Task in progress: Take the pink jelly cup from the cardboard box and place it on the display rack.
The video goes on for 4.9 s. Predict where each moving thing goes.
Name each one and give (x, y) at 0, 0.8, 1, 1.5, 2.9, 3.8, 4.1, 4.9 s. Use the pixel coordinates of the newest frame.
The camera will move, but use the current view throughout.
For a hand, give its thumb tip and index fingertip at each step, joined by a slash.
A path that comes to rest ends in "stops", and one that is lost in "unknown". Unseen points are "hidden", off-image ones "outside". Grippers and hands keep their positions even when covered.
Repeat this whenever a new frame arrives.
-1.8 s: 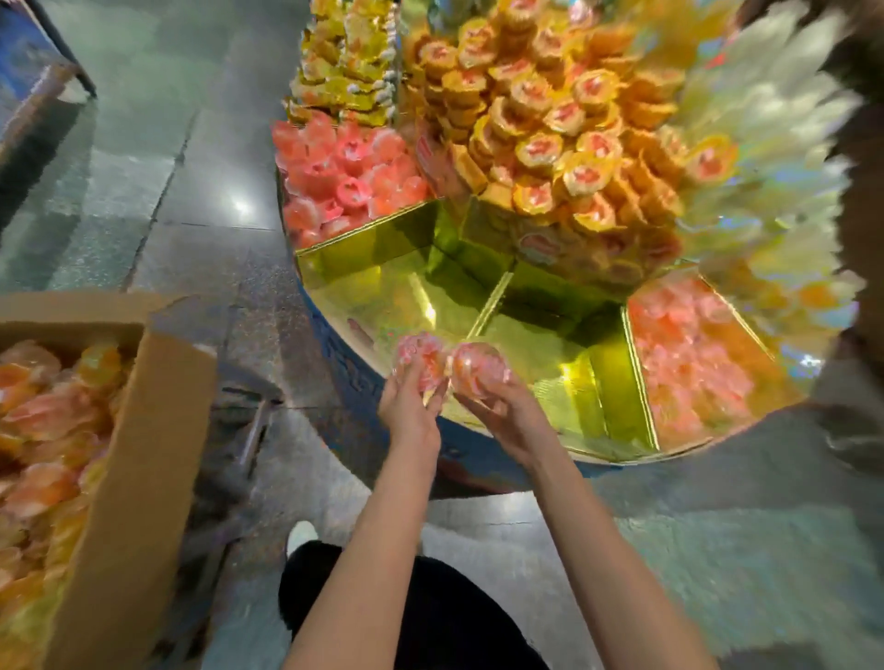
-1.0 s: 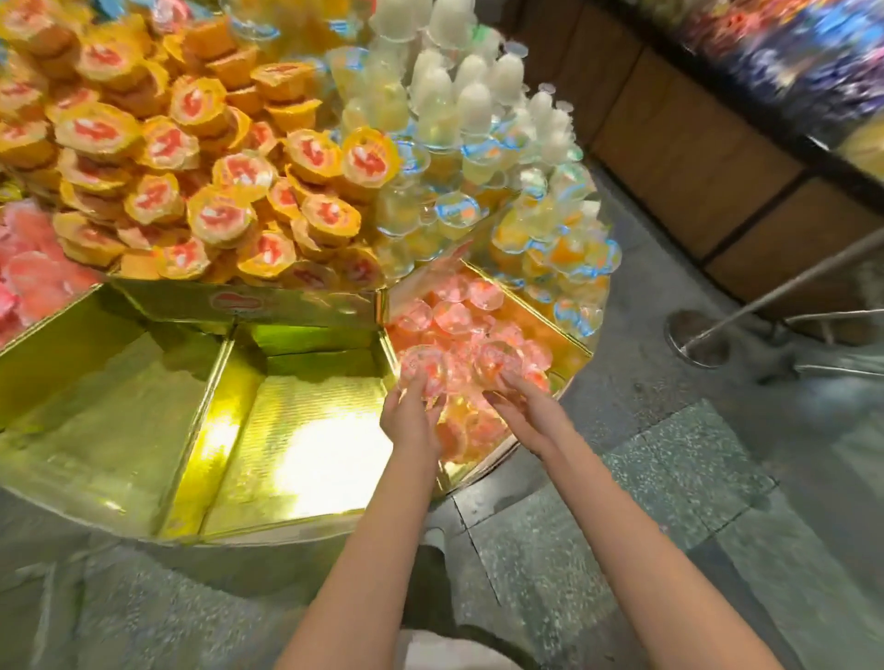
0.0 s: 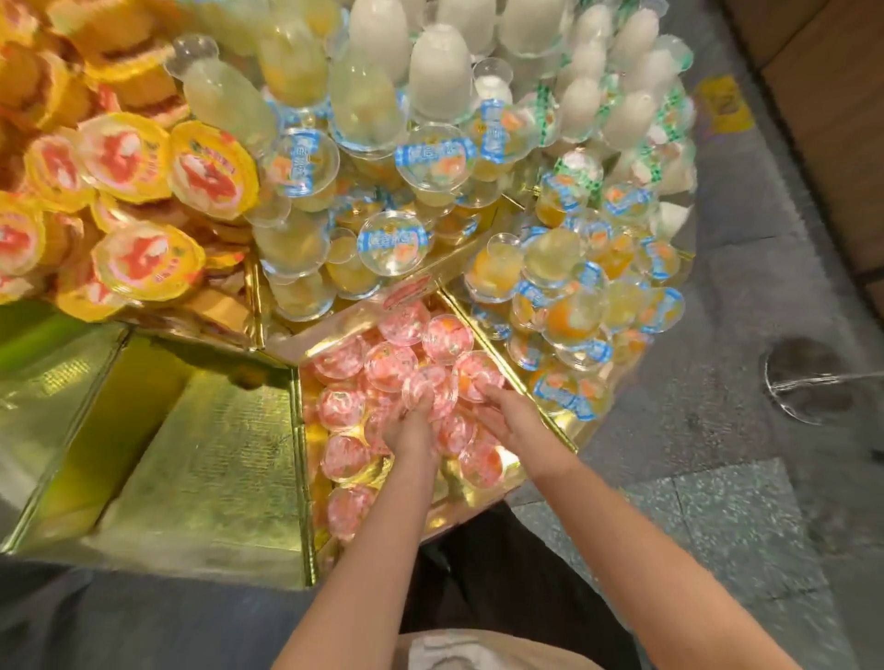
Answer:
left hand: (437, 396)/(409, 400) (416, 404)/(417, 401) (376, 418)/(371, 414) (129, 600)/(133, 584) outside outside outside outside
right hand: (471, 388)/(474, 394) (422, 408)/(435, 426) (386, 420)/(406, 424) (127, 539)/(147, 505) outside outside outside outside

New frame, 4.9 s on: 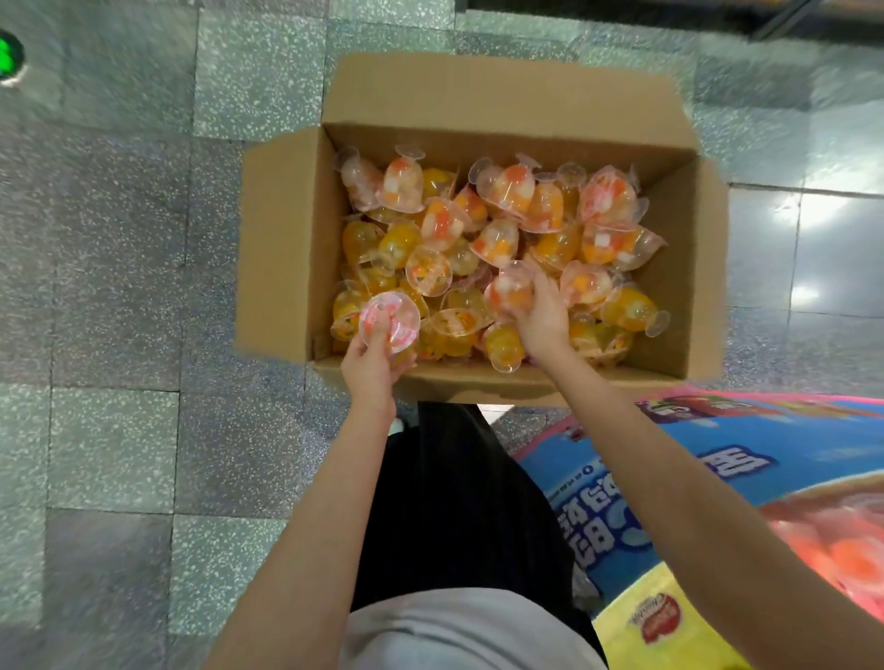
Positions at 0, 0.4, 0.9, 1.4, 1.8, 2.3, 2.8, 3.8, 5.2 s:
pink jelly cup: (389, 322) (433, 369) (553, 601) outside outside outside outside outside hidden
pink jelly cup: (510, 290) (533, 354) (612, 628) outside outside outside outside outside hidden
left hand: (388, 311)/(383, 318) (437, 356)/(424, 343) (559, 589)/(551, 555) outside outside outside outside outside (357, 576)/(378, 556)
right hand: (507, 305)/(532, 256) (558, 372)/(565, 363) outside/(620, 657) outside outside outside outside outside (485, 635)/(475, 631)

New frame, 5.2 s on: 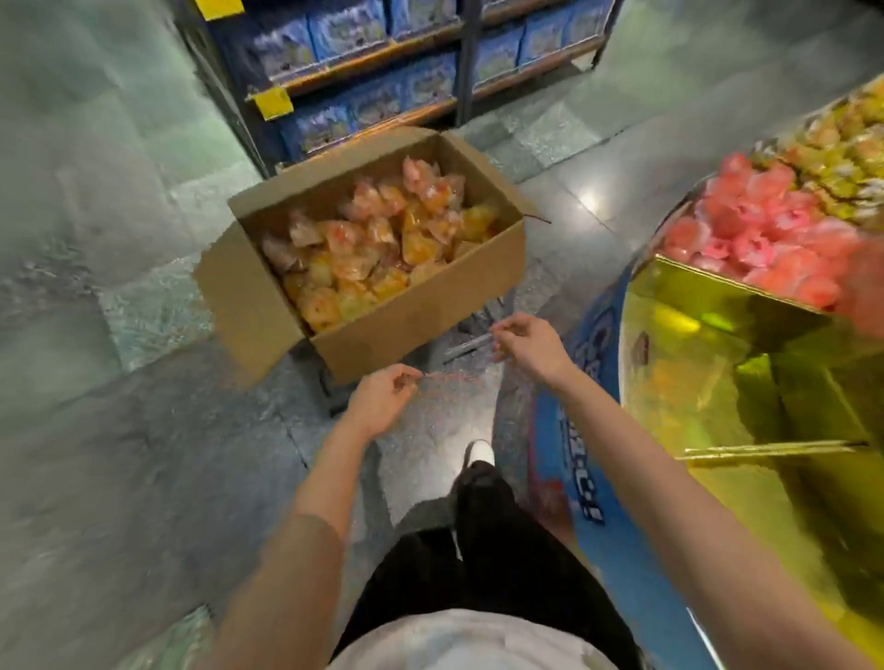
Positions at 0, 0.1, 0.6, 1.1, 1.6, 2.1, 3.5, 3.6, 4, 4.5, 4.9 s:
pink jelly cup: (343, 236) (343, 236) (343, 236) (338, 234) (294, 222) (254, 247) (430, 285) (476, 313) (681, 501) outside outside
pink jelly cup: (304, 231) (304, 231) (304, 231) (304, 231) (304, 231) (298, 232) (490, 292) (540, 333) (770, 586) outside outside
left hand: (412, 385)/(419, 375) (386, 372)/(394, 361) (293, 293)/(299, 284) (283, 269)/(283, 260) (271, 226)/(290, 230) (248, 244)/(255, 259) (431, 281)/(426, 280) (477, 305)/(475, 306) (667, 485)/(660, 487) outside outside
right hand: (497, 332)/(492, 338) (466, 318)/(462, 319) (354, 252)/(359, 254) (327, 235)/(365, 235) (298, 235)/(304, 230) (300, 246)/(288, 222) (497, 273)/(484, 273) (550, 312)/(538, 313) (811, 585)/(790, 569) outside outside

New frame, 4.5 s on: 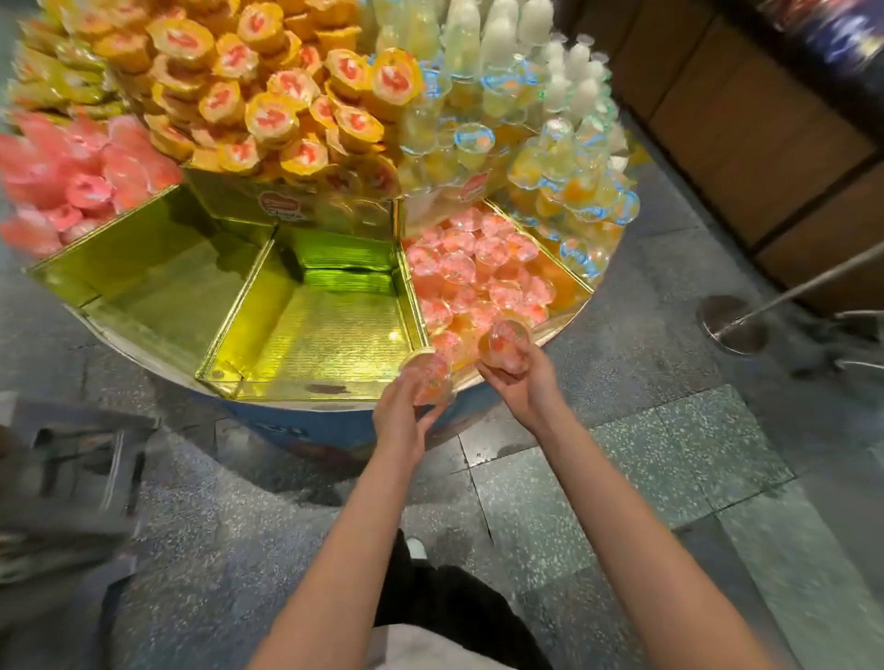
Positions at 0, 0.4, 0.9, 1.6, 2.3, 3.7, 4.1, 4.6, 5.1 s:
pink jelly cup: (425, 377) (490, 308) (514, 268) (518, 271) stops
pink jelly cup: (506, 345) (555, 298) (546, 281) (546, 273) stops
left hand: (425, 370)/(421, 371) (490, 313)/(476, 315) (519, 277)/(499, 286) (518, 280)/(505, 288) (497, 298)/(497, 297) outside outside outside outside
right hand: (509, 343)/(502, 336) (554, 299)/(548, 308) (547, 286)/(546, 291) (550, 269)/(556, 283) (538, 271)/(533, 279) outside outside outside outside

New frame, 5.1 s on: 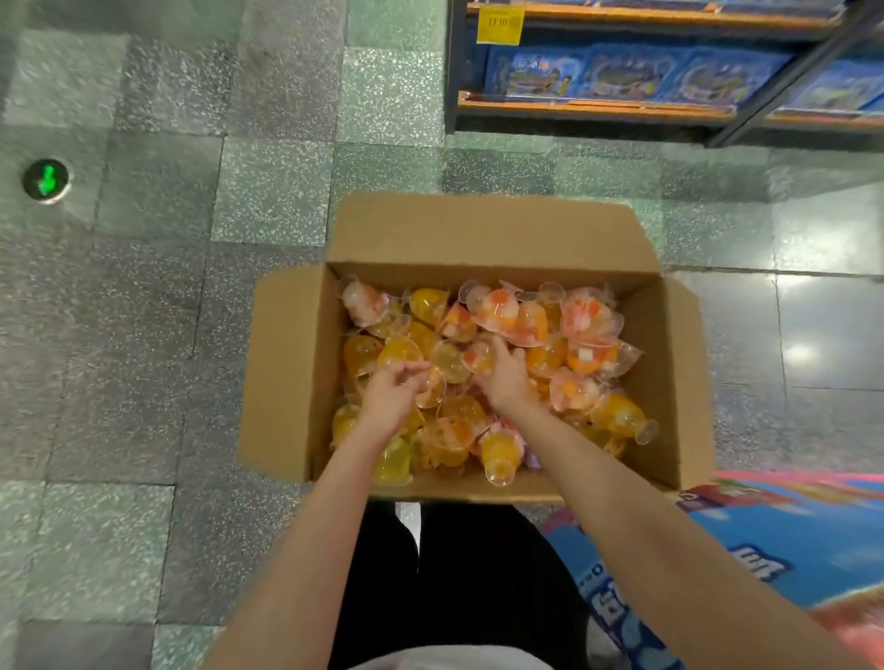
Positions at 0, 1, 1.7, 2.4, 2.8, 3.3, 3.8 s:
pink jelly cup: (482, 356) (412, 387) (438, 388) outside outside outside outside
pink jelly cup: hidden (482, 330) (489, 379) outside outside outside outside
left hand: (422, 373)/(431, 365) (406, 370)/(402, 365) (434, 372)/(432, 364) outside/(620, 663) outside outside outside
right hand: (473, 374)/(482, 338) (490, 360)/(485, 305) (485, 379)/(509, 352) outside outside outside outside

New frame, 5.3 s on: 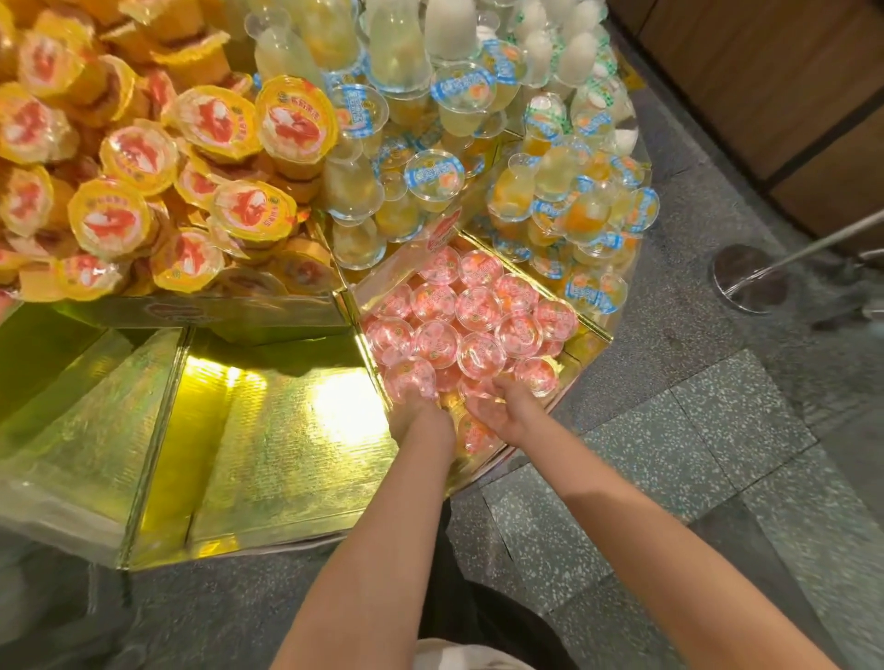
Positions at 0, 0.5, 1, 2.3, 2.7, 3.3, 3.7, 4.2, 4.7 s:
left hand: (415, 405)/(406, 402) (437, 393)/(434, 400) (328, 551)/(323, 521) outside outside outside outside outside outside
right hand: (487, 379)/(480, 388) (482, 385)/(474, 392) (395, 479)/(392, 492) outside outside outside outside outside outside

